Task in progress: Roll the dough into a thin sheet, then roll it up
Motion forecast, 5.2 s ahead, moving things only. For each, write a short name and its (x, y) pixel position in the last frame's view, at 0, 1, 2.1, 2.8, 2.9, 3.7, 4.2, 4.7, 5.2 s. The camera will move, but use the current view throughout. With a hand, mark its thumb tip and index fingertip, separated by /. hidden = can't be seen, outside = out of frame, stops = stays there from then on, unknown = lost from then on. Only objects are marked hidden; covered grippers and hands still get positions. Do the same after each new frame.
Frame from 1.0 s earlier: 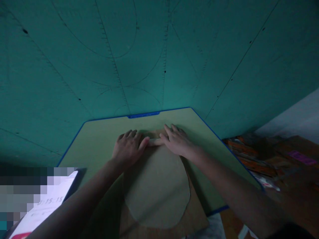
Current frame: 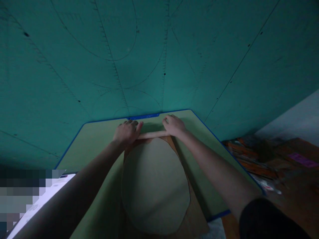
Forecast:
wooden rolling pin: (153, 135) (159, 155) (161, 151) (162, 144) (160, 142) (181, 132) (140, 195) (131, 183) (131, 163)
flat round dough sheet: (156, 184) (156, 184) (156, 184) (156, 184) (156, 184) (156, 184) (156, 184) (153, 189) (150, 179)
wooden cutting board: (159, 186) (159, 186) (159, 186) (159, 186) (159, 186) (155, 189) (156, 190) (154, 188) (151, 177)
left hand: (141, 124)/(138, 128) (143, 137)/(143, 134) (152, 131)/(150, 133) (154, 118)/(153, 123) (144, 119)/(144, 122) (129, 177)/(118, 185) (106, 204)/(111, 186) (116, 197)/(117, 171) (120, 165)/(118, 159)
right hand: (164, 120)/(164, 122) (174, 144)/(174, 142) (167, 165)/(166, 148) (172, 149)/(173, 145) (173, 149)/(173, 148) (194, 141)/(197, 150) (153, 201)/(162, 190) (144, 172)/(147, 153) (142, 143)/(145, 138)

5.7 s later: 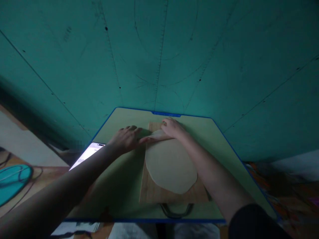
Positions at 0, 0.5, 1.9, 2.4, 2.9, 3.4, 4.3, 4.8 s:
wooden rolling pin: (154, 139) (155, 142) (155, 138) (154, 140) (154, 132) (166, 153) (188, 150) (188, 150)
flat round dough sheet: (170, 162) (173, 171) stops
wooden cutting board: (171, 161) (173, 172) stops
left hand: (148, 139)/(141, 132) (146, 149)/(145, 143) (150, 135)/(145, 130) (146, 137)/(140, 130) (147, 126)/(143, 126) (156, 152)/(152, 149) (184, 139)/(180, 131) (181, 138)/(179, 134)
right hand: (162, 124)/(161, 125) (162, 127)/(163, 131) (161, 119)/(162, 122) (158, 123)/(159, 127) (161, 112)/(159, 116) (178, 142)/(175, 143) (201, 145)/(199, 145) (200, 148)/(199, 148)

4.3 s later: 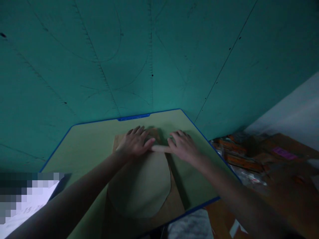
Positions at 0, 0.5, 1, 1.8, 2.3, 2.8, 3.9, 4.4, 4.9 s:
wooden rolling pin: (159, 149) (159, 148) (161, 137) (161, 136) (158, 134) (134, 150) (135, 147) (135, 138) (131, 138)
left hand: (152, 139)/(149, 132) (149, 139)/(149, 135) (152, 122)/(150, 122) (151, 119)/(149, 122) (148, 117)/(146, 124) (121, 150)/(120, 151) (129, 154)/(123, 140) (125, 137)/(122, 133) (117, 136)/(112, 143)
right hand: (169, 140)/(169, 140) (168, 143)/(169, 143) (172, 126)/(173, 127) (173, 124)/(173, 126) (167, 128)/(171, 135) (147, 139)/(147, 141) (145, 133)/(144, 131) (137, 120)/(142, 121) (141, 115)/(142, 120)

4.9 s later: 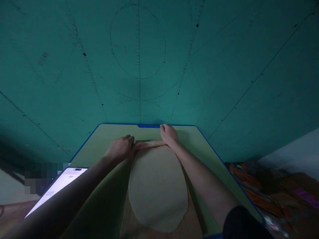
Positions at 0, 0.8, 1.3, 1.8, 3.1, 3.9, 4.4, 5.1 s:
wooden rolling pin: (150, 145) (135, 160) (138, 160) (137, 167) (139, 175) (143, 188) (138, 178) (141, 194)
left hand: (140, 141)/(132, 146) (122, 168)/(119, 167) (123, 173)/(118, 177) (123, 177)/(120, 180) (121, 191)/(128, 178) (125, 207)/(134, 193) (119, 197)/(125, 190) (123, 215)/(134, 198)
right hand: (161, 125)/(160, 130) (143, 134)/(142, 136) (153, 128)/(147, 132) (143, 139)/(142, 143) (142, 142)/(139, 140) (151, 155)/(146, 151) (141, 142)/(137, 137) (150, 158)/(144, 153)

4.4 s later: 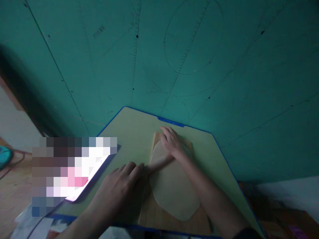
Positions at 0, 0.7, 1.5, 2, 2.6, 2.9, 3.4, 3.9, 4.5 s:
wooden rolling pin: (155, 165) (159, 180) (168, 182) (157, 173) (168, 177) (172, 172) (168, 159) (174, 171) (173, 156)
left hand: (139, 176)/(143, 171) (143, 192)/(153, 181) (140, 196)/(158, 179) (144, 183)/(147, 175) (156, 184)/(151, 180) (163, 164)/(158, 160) (161, 136)/(157, 137) (170, 160)/(163, 151) (174, 134)/(167, 135)
right hand: (162, 133)/(158, 128) (170, 151)/(164, 144) (182, 152)/(174, 147) (167, 148)/(167, 136) (189, 158)/(183, 150) (193, 165)/(189, 153) (187, 146)/(186, 139) (193, 165)/(190, 156) (190, 146)/(188, 141)

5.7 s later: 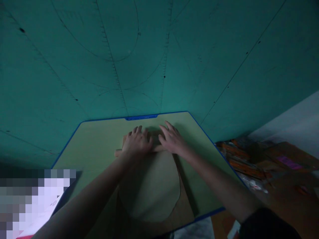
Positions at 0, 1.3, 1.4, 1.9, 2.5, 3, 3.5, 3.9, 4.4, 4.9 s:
wooden rolling pin: (146, 150) (149, 148) (147, 154) (149, 144) (149, 150) (151, 170) (113, 137) (115, 131) (121, 133) (124, 132)
left hand: (151, 136)/(147, 133) (150, 138)/(143, 133) (152, 148)/(144, 140) (147, 129)/(144, 125) (148, 143)/(142, 139) (138, 194)/(142, 172) (107, 157)/(109, 157) (113, 144)/(115, 151) (118, 145)/(118, 152) (119, 145)/(121, 149)
right hand: (159, 135)/(159, 126) (162, 138)/(160, 132) (163, 146)/(160, 138) (161, 130)/(159, 126) (163, 141)/(163, 133) (168, 180)/(166, 161) (162, 141)/(155, 132) (150, 165)/(147, 149) (156, 162)/(152, 147) (154, 203)/(148, 173)

